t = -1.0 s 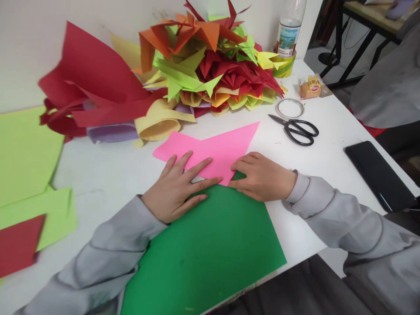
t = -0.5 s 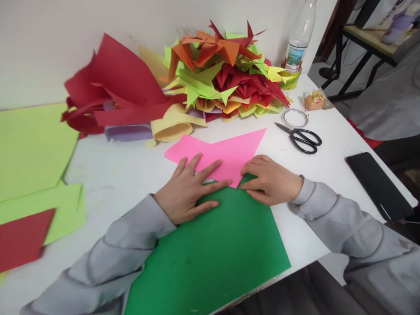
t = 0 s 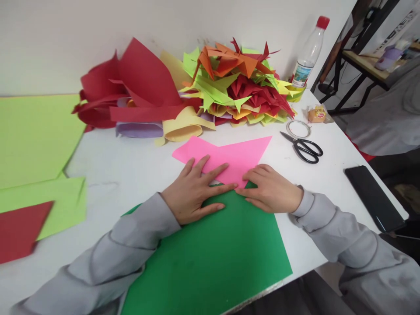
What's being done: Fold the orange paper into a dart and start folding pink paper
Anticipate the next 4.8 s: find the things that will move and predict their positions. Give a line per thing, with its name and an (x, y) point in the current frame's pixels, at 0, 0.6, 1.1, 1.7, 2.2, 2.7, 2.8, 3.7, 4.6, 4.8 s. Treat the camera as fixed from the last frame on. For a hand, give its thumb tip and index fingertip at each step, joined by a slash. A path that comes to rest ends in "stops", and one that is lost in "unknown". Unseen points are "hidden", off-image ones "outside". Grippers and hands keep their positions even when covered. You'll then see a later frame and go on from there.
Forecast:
pink folded paper: (228, 160) (227, 160) (227, 160) (224, 163) (221, 160) stops
left hand: (222, 204)/(236, 185) (222, 204)/(235, 186) (225, 206)/(236, 187) (235, 219)/(244, 190) (247, 193)/(259, 185) (246, 194)/(259, 185) (246, 193)/(258, 183) (246, 190)/(258, 181) (248, 190)/(256, 172) (249, 191)/(256, 173)
right hand: (245, 199)/(237, 192) (259, 173)/(252, 163) (259, 172)/(253, 161) (263, 167)/(253, 164) (263, 165)/(254, 164) (257, 164)/(253, 155) (257, 163)/(253, 155) (257, 161)/(254, 156) (257, 163)/(254, 156) (251, 184)/(251, 181)

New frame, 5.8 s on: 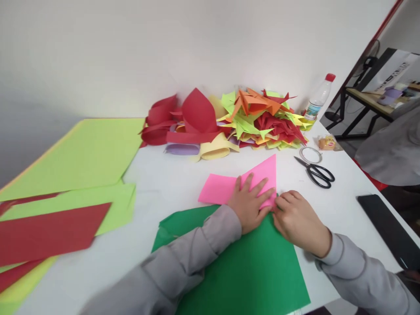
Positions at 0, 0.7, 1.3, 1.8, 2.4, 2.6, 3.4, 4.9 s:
left hand: (271, 207)/(274, 188) (258, 200)/(260, 181) (254, 208)/(255, 208) (255, 210)/(257, 209) (255, 214)/(257, 210) (255, 215)/(257, 212) (230, 195)/(239, 192) (245, 208)/(248, 204)
right hand: (271, 212)/(276, 218) (270, 215)/(276, 221) (272, 212)/(276, 214) (266, 204)/(267, 208) (264, 211)/(266, 214) (263, 211)/(261, 213) (279, 197)/(272, 196) (267, 200)/(260, 197)

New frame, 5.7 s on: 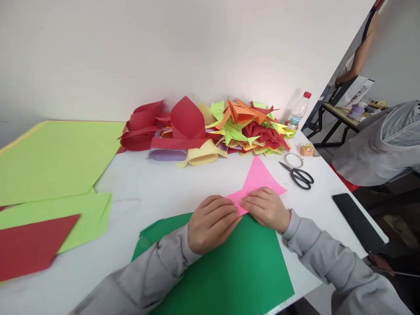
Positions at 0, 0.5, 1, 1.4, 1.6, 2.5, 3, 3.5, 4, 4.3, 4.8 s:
pink folded paper: (244, 195) (243, 192) (239, 189) (239, 189) (240, 189) (239, 190) (248, 187) (246, 188) (249, 185) (235, 192) (224, 194)
left hand: (238, 215)/(241, 218) (244, 214)/(245, 216) (245, 214)/(249, 215) (246, 214)/(248, 217) (247, 215)/(248, 221) (247, 222)/(250, 222) (242, 223)/(249, 226) (239, 220)/(241, 231) (243, 216)/(248, 206) (243, 208)/(248, 209) (242, 205)/(243, 213)
right hand: (248, 207)/(240, 205) (243, 215)/(236, 209) (243, 215)/(238, 212) (241, 218)/(237, 212) (241, 218)/(238, 213) (241, 220)/(239, 215) (241, 222)/(237, 215) (241, 221)/(235, 215) (248, 213)/(239, 208) (244, 218)/(238, 221) (244, 210)/(243, 216)

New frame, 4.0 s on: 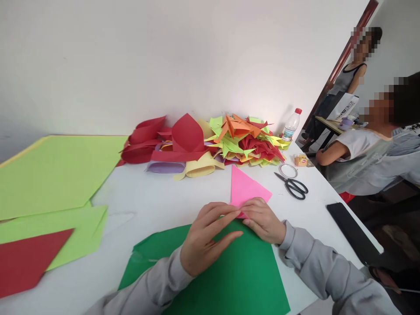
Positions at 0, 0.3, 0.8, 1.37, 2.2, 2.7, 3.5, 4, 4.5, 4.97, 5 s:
pink folded paper: (244, 195) (230, 203) (220, 205) (221, 205) (242, 224) (235, 234) (233, 222) (237, 224) (238, 232) (242, 229) (243, 231)
left hand: (237, 226)/(243, 216) (238, 219)/(243, 219) (237, 215)/(238, 223) (238, 217)/(239, 225) (227, 224)/(229, 240) (230, 230)/(242, 222) (217, 241)/(227, 219) (211, 244)/(222, 237) (209, 260)/(222, 245) stops
right hand: (243, 223)/(234, 219) (239, 228)/(233, 232) (239, 221)/(238, 227) (237, 224)/(232, 228) (238, 243)/(232, 215) (238, 251)/(239, 257) (227, 262)/(225, 259) (235, 248)/(238, 253) (241, 262)/(245, 265) (237, 273)/(236, 269) (237, 274)/(235, 269)

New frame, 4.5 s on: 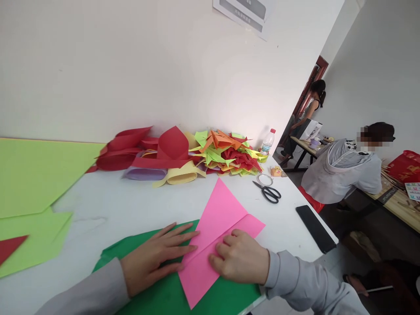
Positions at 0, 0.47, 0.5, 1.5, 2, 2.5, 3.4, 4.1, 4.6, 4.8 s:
pink folded paper: (215, 233) (220, 229) (220, 231) (209, 217) (207, 217) (216, 209) (215, 209) (219, 210) (213, 210) (210, 210)
left hand: (184, 263)/(199, 249) (188, 263)/(200, 250) (187, 263)/(200, 249) (184, 266)/(198, 254) (183, 248)/(189, 250) (200, 238)/(198, 247) (194, 235)/(202, 236) (191, 237)/(185, 246) (189, 241)/(200, 238) (190, 243)/(202, 237)
right hand: (217, 258)/(221, 261) (213, 267)/(212, 265) (213, 268)/(211, 265) (205, 242)/(215, 234) (202, 231)/(215, 219) (207, 234)/(208, 233) (205, 233)/(204, 235) (207, 232)/(207, 236) (206, 233)/(205, 235) (205, 234)/(203, 234)

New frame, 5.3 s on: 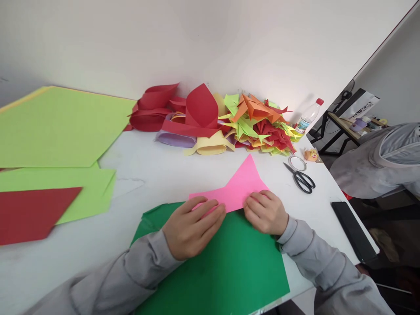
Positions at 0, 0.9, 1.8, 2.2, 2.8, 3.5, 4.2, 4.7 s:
pink folded paper: (232, 193) (227, 191) (220, 184) (227, 189) (229, 193) (244, 181) (214, 189) (210, 185)
left hand: (216, 220)/(228, 216) (227, 220)/(231, 213) (223, 209)/(228, 204) (226, 216)/(233, 208) (229, 219)/(234, 214) (201, 185)/(207, 183) (221, 210)/(225, 207) (216, 201)/(219, 201)
right hand: (246, 207)/(246, 209) (238, 214)/(236, 211) (239, 211)/(235, 207) (239, 211)/(235, 208) (238, 217)/(238, 220) (259, 194)/(254, 195) (245, 206)/(245, 210) (251, 197)/(247, 193)

